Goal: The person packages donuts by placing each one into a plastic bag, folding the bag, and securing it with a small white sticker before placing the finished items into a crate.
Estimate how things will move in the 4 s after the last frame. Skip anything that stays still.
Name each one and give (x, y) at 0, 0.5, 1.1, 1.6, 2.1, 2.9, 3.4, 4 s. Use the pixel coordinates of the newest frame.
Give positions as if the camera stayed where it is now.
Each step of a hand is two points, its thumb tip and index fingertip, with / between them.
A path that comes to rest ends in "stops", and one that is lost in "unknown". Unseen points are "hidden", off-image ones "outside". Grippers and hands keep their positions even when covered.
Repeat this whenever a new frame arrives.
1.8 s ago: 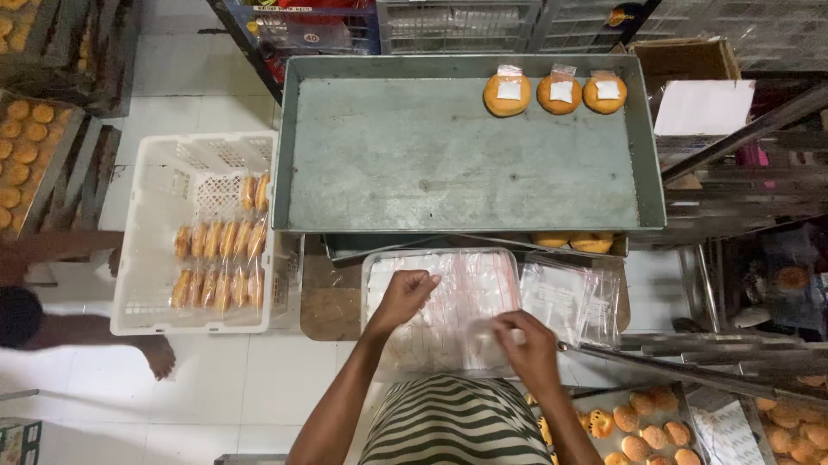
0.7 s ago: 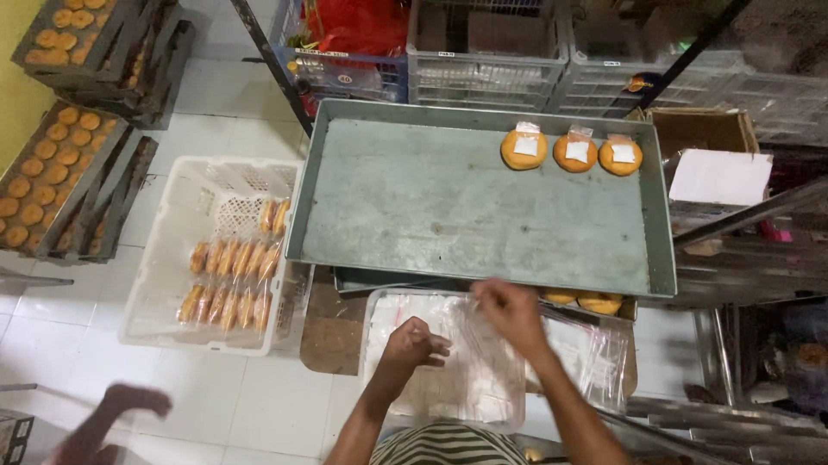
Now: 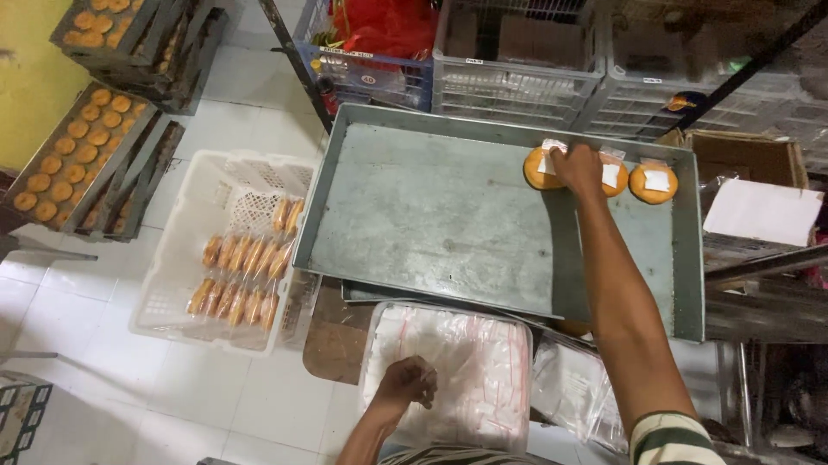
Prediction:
golden donut with white sachet: (545, 168) (539, 168) (541, 193) (502, 308) (423, 407) (441, 401) (437, 404) (430, 392)
clear plastic bag: (453, 381) (451, 374) (438, 390) (424, 383) (415, 396) (424, 398) (418, 379) (424, 371)
left hand: (434, 375)/(428, 381) (422, 382)/(421, 380) (417, 382)/(413, 383) (401, 360)/(398, 337) (398, 376)/(401, 343) (415, 390)/(418, 375) (428, 397)/(429, 384) (432, 394)/(434, 396)
right hand: (555, 150)/(571, 162) (546, 153)/(563, 157) (556, 192)/(556, 180) (518, 315)/(519, 309) (444, 415)/(432, 391) (459, 410)/(450, 394) (444, 408)/(436, 395) (443, 411)/(442, 415)

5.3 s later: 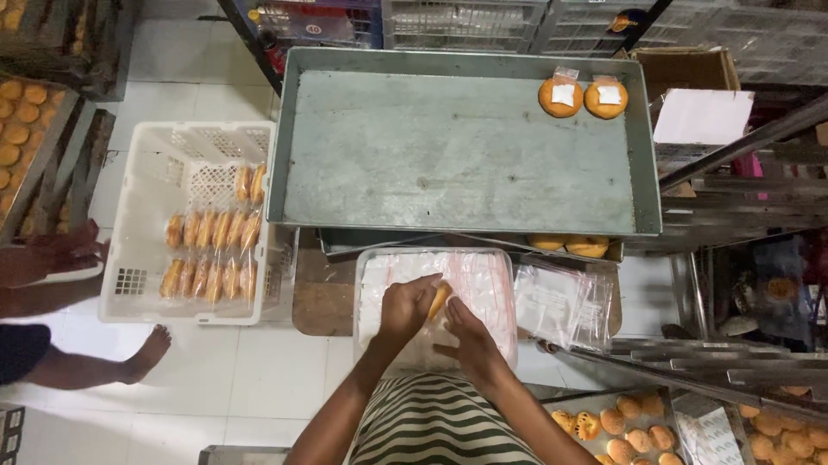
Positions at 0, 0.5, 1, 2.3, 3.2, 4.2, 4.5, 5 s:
golden donut with white sachet: (439, 301) (442, 321) (466, 297) (480, 291) (478, 307) (475, 313) (481, 320) (468, 313)
clear plastic bag: (435, 289) (442, 315) (466, 289) (482, 284) (479, 302) (476, 308) (483, 312) (469, 305)
left hand: (436, 285)/(438, 277) (448, 284)/(462, 284) (402, 255)/(447, 214) (438, 254)/(468, 241) (460, 270)/(488, 251) (469, 282)/(493, 266) (447, 272)/(478, 251) (424, 261)/(457, 237)
right hand: (455, 322)/(450, 296) (462, 347)/(450, 294) (478, 303)/(477, 286) (539, 268)/(508, 251) (494, 261)/(493, 248) (496, 258)/(495, 257) (568, 217)/(573, 230) (517, 299)/(496, 254)

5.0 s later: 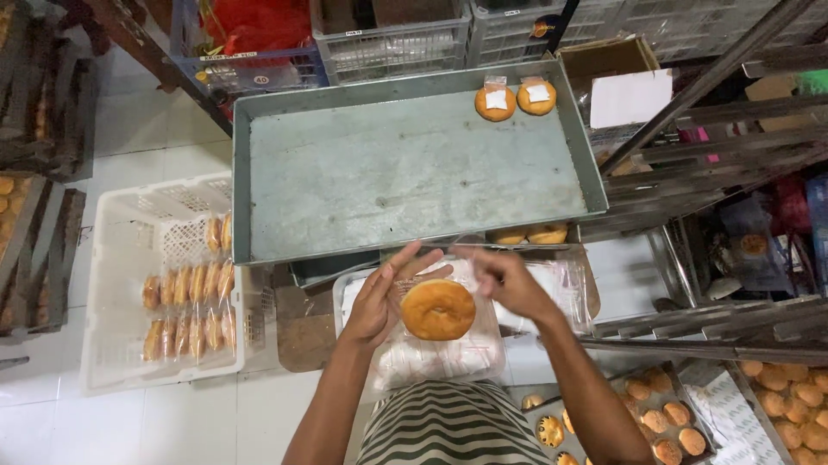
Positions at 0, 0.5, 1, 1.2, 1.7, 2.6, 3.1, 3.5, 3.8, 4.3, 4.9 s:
golden donut with white sachet: (437, 310) (438, 297) (438, 313) (437, 316) (449, 313) (441, 340) (284, 303) (172, 247) (180, 228) (192, 226) (198, 235)
clear plastic bag: (437, 302) (438, 291) (438, 309) (437, 312) (449, 311) (441, 336) (284, 300) (171, 246) (178, 228) (192, 226) (198, 235)
left hand: (387, 267)/(416, 240) (383, 264)/(412, 235) (380, 302)/(400, 297) (374, 298)/(381, 312) (379, 299)/(384, 319) (418, 358)/(441, 322) (265, 311)/(274, 293) (172, 263)/(163, 247) (179, 237)/(167, 231) (194, 243)/(177, 225) (204, 251)/(186, 234)
right hand: (479, 288)/(457, 250) (475, 266)/(463, 284) (494, 280)/(477, 272) (494, 287)/(481, 292) (501, 282)/(512, 298) (478, 293)/(489, 315) (491, 294)/(478, 295) (476, 326)/(460, 322) (475, 340)/(454, 331) (484, 359)/(465, 345) (483, 362)/(463, 344)

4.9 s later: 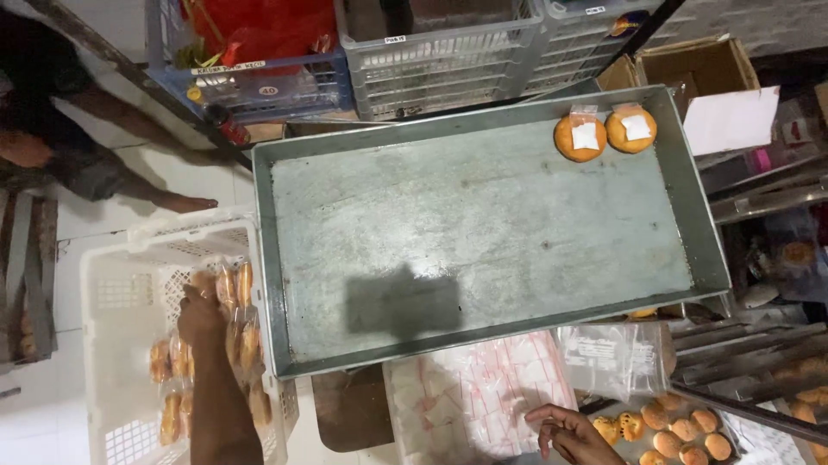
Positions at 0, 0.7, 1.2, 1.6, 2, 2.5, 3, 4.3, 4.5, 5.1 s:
clear plastic bag: hidden hidden (599, 338) (599, 338) (599, 338) (597, 335) (598, 334) (644, 385) (592, 407) (519, 397)
left hand: (213, 302)/(189, 286) (213, 332)/(180, 319) (304, 417)/(293, 398) (378, 403)/(368, 382) (419, 421)/(410, 395) (426, 423)/(421, 400) (429, 425)/(425, 402) (434, 412)/(432, 386) (459, 395)/(461, 372) (482, 399)/(483, 398)
right hand: (554, 443)/(529, 420) (575, 393)/(530, 413) (641, 393)/(632, 425) (606, 389)/(620, 375) (592, 338)/(619, 336) (588, 332)/(608, 332) (589, 333)/(604, 336) (671, 393)/(657, 381) (621, 395)/(603, 373) (507, 368)/(502, 351)

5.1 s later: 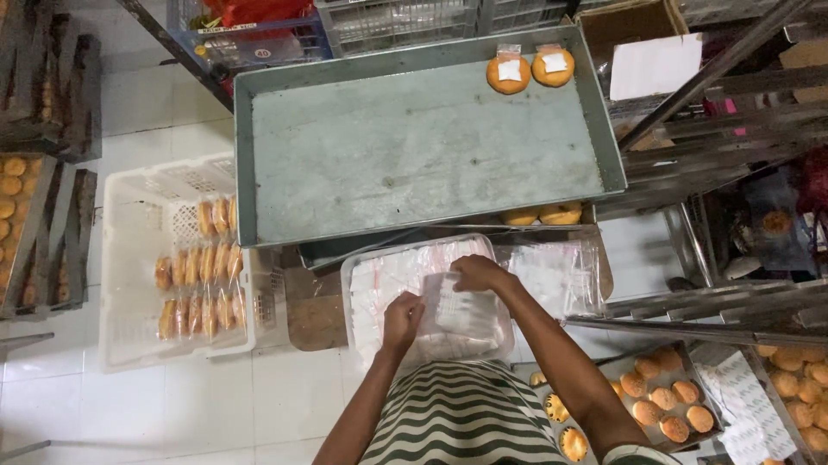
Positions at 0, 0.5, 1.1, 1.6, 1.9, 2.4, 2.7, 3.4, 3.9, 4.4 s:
golden donut with white sachet: (508, 72) (508, 72) (508, 72) (508, 72) (508, 72) (508, 72) (508, 72) (501, 80) (500, 94) (500, 97)
clear plastic bag: (459, 307) (452, 308) (452, 307) (454, 311) (442, 308) (442, 321) (453, 302) (455, 290) stops
left hand: (425, 305)/(427, 307) (416, 300)/(418, 306) (418, 304)/(425, 298) (426, 307)/(438, 301) (404, 291)/(420, 296) (412, 302)/(419, 286) (417, 316)/(424, 297) (430, 308)/(433, 297) (424, 307)/(428, 297) (417, 306)/(422, 292)
right hand: (457, 292)/(455, 280) (461, 287)/(456, 278) (463, 280)/(457, 274) (451, 295)/(445, 295) (444, 291)/(433, 289) (428, 302)/(423, 294) (484, 211)/(481, 212) (511, 60)/(522, 68) (505, 80)/(525, 80) (507, 92)/(505, 85)

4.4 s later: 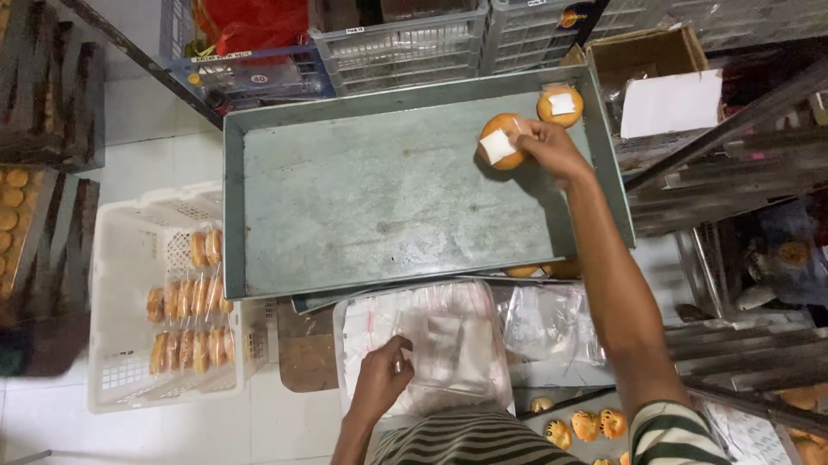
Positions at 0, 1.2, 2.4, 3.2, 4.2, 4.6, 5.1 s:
golden donut with white sachet: (505, 142) (430, 386) (426, 372) (422, 361) (421, 353) (412, 357) (433, 363)
clear plastic bag: (445, 351) (417, 371) (422, 342) (427, 339) (432, 344) (429, 357) (430, 350)
left hand: (407, 368)/(413, 351) (413, 380)/(409, 349) (416, 376)/(423, 355) (429, 375)/(434, 360) (418, 351)/(425, 340) (402, 341)/(414, 334) (335, 318)/(388, 290)
right hand: (513, 141)/(511, 131) (447, 376)/(427, 375) (439, 375)/(420, 378) (437, 368)/(428, 372) (418, 354)/(415, 339) (466, 352)/(450, 325) (431, 365)/(425, 346)

